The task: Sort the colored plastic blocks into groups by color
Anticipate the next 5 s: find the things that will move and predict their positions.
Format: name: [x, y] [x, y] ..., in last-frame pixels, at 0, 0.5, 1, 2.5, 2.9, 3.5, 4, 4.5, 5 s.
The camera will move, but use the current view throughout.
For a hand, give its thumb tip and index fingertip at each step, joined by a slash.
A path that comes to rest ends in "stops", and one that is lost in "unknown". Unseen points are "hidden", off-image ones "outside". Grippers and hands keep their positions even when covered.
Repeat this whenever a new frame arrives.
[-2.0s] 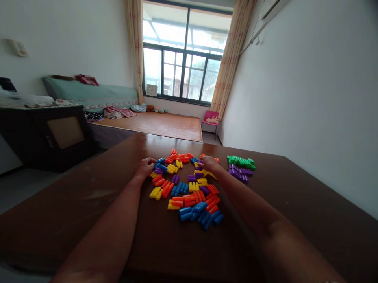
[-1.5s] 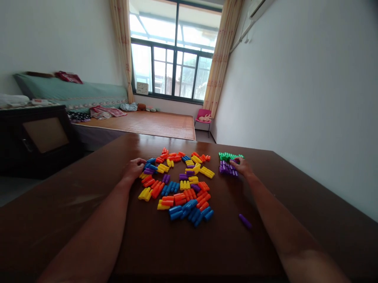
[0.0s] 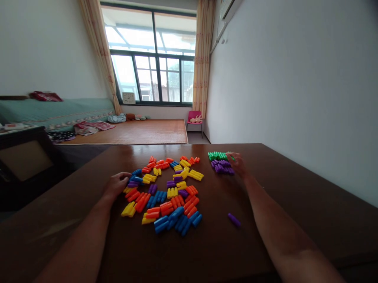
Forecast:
single purple peg block: [234, 219] [234, 219] [234, 219] [195, 168] [199, 174] [202, 171] [207, 171] stops
purple block: [171, 184] [171, 184] [171, 184] hidden [191, 180] [200, 179] [207, 178] [228, 168] [228, 168]
purple block: hidden hidden hidden [147, 178] [146, 179] [163, 178] [163, 181] [163, 179] [178, 182]
left hand: [129, 178]/[131, 176] [130, 177]/[132, 175] [148, 167]/[154, 167] [150, 180]/[152, 176] [150, 176]/[152, 170] [168, 180]/[169, 176] [165, 182]/[167, 178] [165, 181]/[167, 177] [177, 188]/[175, 184]
right hand: [227, 157]/[225, 157] [243, 169]/[242, 173] [240, 173]/[239, 177] [195, 173]/[195, 172] [196, 181]/[196, 179] [200, 175]/[198, 173] [210, 179]/[209, 177] [227, 170]/[226, 167] [187, 184]/[183, 177]

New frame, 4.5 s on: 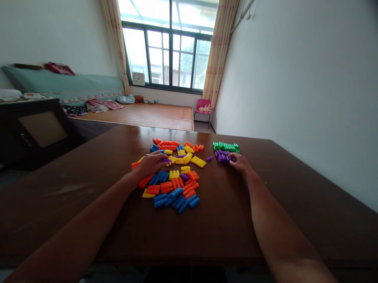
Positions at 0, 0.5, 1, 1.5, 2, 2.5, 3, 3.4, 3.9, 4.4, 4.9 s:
purple block: [165, 160] [179, 164] [234, 154] [235, 159] [236, 157] [236, 157] [236, 157] hidden hidden hidden hidden
yellow three-peg block: [198, 162] [198, 162] [198, 162] [198, 162] [196, 160] [206, 168] [203, 163] stops
orange block: [194, 175] [194, 175] [194, 175] [194, 175] [194, 175] [194, 175] [192, 174] [246, 153] [247, 161] [248, 164] [221, 170]
left hand: [167, 162]/[169, 159] [178, 170]/[176, 167] [171, 160]/[172, 159] [166, 158]/[167, 157] [162, 158]/[164, 156] [162, 158]/[164, 157] [162, 158]/[164, 157] [156, 153]/[157, 152] [132, 146]/[133, 145] [129, 152]/[130, 151] [136, 157]/[136, 156]
right hand: [230, 161]/[229, 158] [188, 168]/[185, 161] [233, 150]/[233, 149] [237, 155]/[237, 157] [199, 167]/[194, 161] [208, 167]/[205, 164] [190, 178]/[189, 173] [238, 156]/[242, 151] [244, 163]/[249, 161] [242, 165]/[250, 165] [218, 172]/[226, 170]

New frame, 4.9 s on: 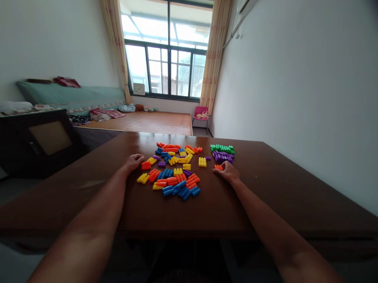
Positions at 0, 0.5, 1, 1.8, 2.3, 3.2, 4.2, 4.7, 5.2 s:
orange block: [219, 167] [219, 169] [219, 169] [219, 169] [219, 169] [219, 169] [214, 170] [218, 176] [218, 176]
left hand: [145, 157]/[144, 157] [149, 161]/[150, 163] [151, 160]/[150, 158] stops
right hand: [215, 169]/[223, 167] [197, 183]/[191, 180] [183, 170]/[185, 170] [173, 156]/[171, 155] unknown

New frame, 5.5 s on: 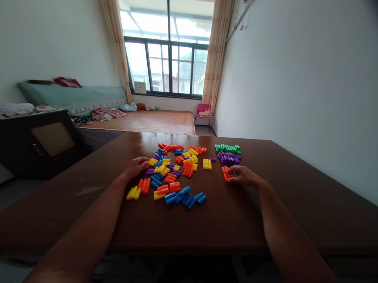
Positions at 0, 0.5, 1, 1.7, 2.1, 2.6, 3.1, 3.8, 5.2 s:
orange block: [175, 187] [175, 187] [186, 170] [227, 168] stops
orange block: [163, 189] [163, 189] [163, 189] [163, 189] [163, 189] [163, 189] [162, 187] [235, 170] hidden
right hand: [228, 180]/[228, 175] [187, 180]/[184, 179] [185, 175]/[180, 170] [228, 171]/[223, 163] [226, 171]/[223, 162] [218, 164]/[216, 158] [158, 193]/[158, 190] [234, 166]/[237, 170] [202, 153]/[199, 148]

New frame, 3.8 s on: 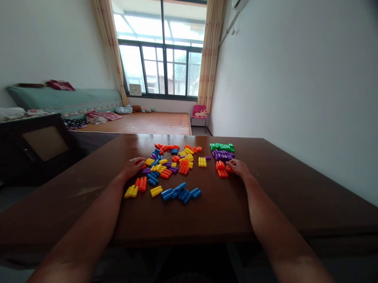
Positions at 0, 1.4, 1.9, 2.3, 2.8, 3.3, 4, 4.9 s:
orange block: [197, 149] [196, 151] [198, 150] [239, 163] [238, 170] [229, 165] stops
right hand: [228, 163]/[230, 167] [197, 152]/[194, 148] [201, 152]/[197, 146] [239, 165]/[237, 163] [242, 175]/[236, 167] [229, 168]/[227, 161] [227, 168]/[229, 164] [184, 161]/[182, 160]

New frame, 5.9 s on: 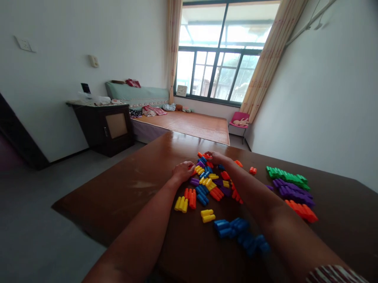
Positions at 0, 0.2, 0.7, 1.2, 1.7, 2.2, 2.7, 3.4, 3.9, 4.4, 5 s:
orange block: [208, 156] [213, 164] [261, 175] [339, 217] [333, 221] [336, 221] [336, 221] [336, 221] [336, 221] [336, 221] hidden
orange block: hidden hidden hidden hidden hidden [242, 164] [237, 168] [334, 204] [323, 211] [322, 212] [331, 219]
right hand: [205, 160]/[203, 155] [216, 165]/[211, 162] [256, 176]/[248, 166] [328, 211]/[325, 206] [318, 220]/[316, 211] [314, 202]/[312, 198] [234, 172]/[232, 166] [340, 207]/[334, 200] [320, 215]/[316, 201] [319, 217]/[314, 205] [243, 182]/[237, 176]

